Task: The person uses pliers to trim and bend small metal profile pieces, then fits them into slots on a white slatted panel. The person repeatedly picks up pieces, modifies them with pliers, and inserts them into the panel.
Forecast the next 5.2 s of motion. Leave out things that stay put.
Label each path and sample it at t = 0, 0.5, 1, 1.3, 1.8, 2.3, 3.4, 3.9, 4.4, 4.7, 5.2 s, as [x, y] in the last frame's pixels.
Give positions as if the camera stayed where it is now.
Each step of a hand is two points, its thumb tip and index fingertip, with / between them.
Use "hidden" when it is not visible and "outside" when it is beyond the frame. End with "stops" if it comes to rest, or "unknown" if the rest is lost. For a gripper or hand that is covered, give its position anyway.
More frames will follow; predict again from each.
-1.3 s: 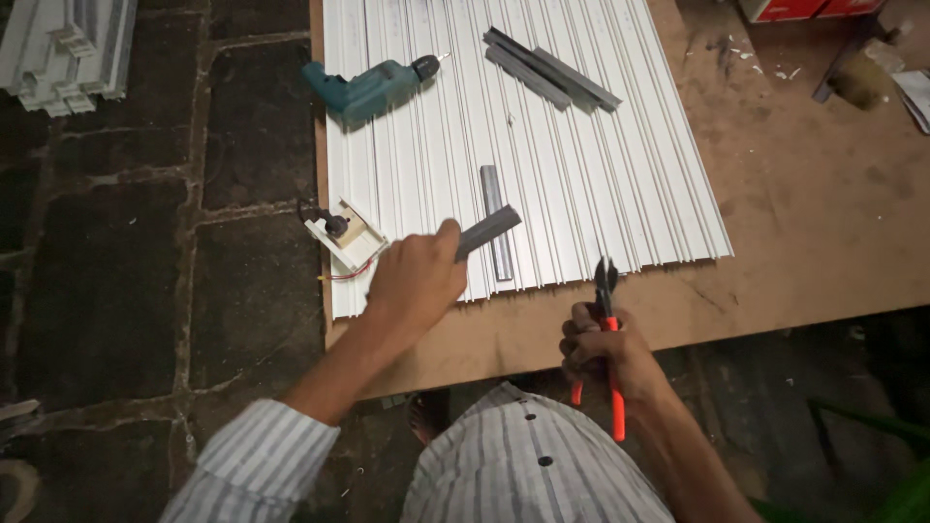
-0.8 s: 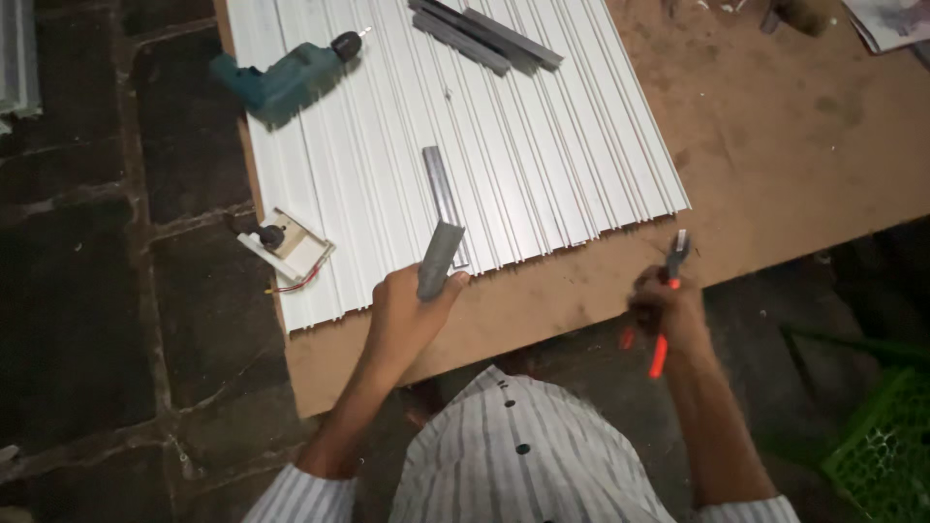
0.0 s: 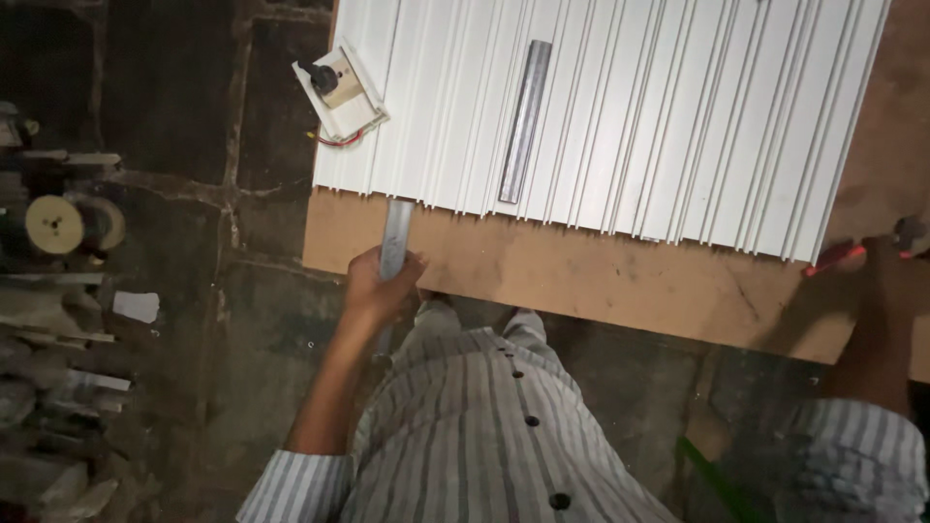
red-handled pliers: [886, 247] [855, 276] stops
short grey metal profile piece: [391, 261] [399, 231] [376, 270] [399, 315] [438, 355] [496, 393] [484, 460] [489, 380] [509, 292] [524, 266] [520, 266]
left hand: [423, 257]/[416, 267] [425, 225]/[422, 231] [388, 254]/[394, 259] [417, 282]/[424, 294] [445, 323]/[460, 336] [486, 260]/[519, 222] [522, 197]/[568, 171] [518, 225]/[543, 207] [359, 258]/[373, 236] [336, 237]/[349, 218] [309, 220]/[320, 203]
right hand: [857, 242]/[873, 232] [704, 340]/[732, 331] [422, 362]/[440, 351] [372, 386]/[399, 357] [432, 417]/[452, 394] [461, 431]/[480, 424] [446, 487]/[465, 487] [457, 422]/[476, 417] [496, 336]/[512, 323] [510, 312]/[525, 297] [507, 311]/[521, 297]

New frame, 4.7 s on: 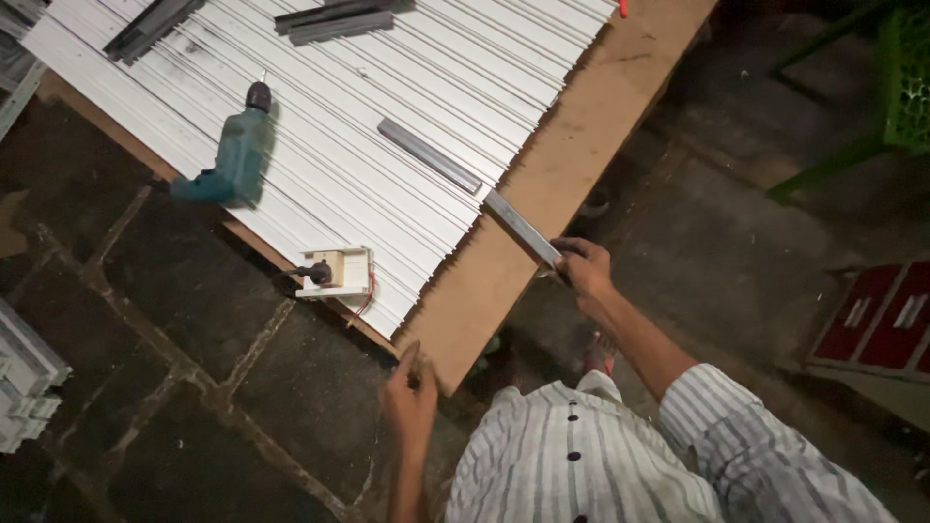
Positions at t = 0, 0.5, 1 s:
left hand: [425, 359]/[415, 343] [400, 383]/[392, 369] [386, 392]/[376, 378]

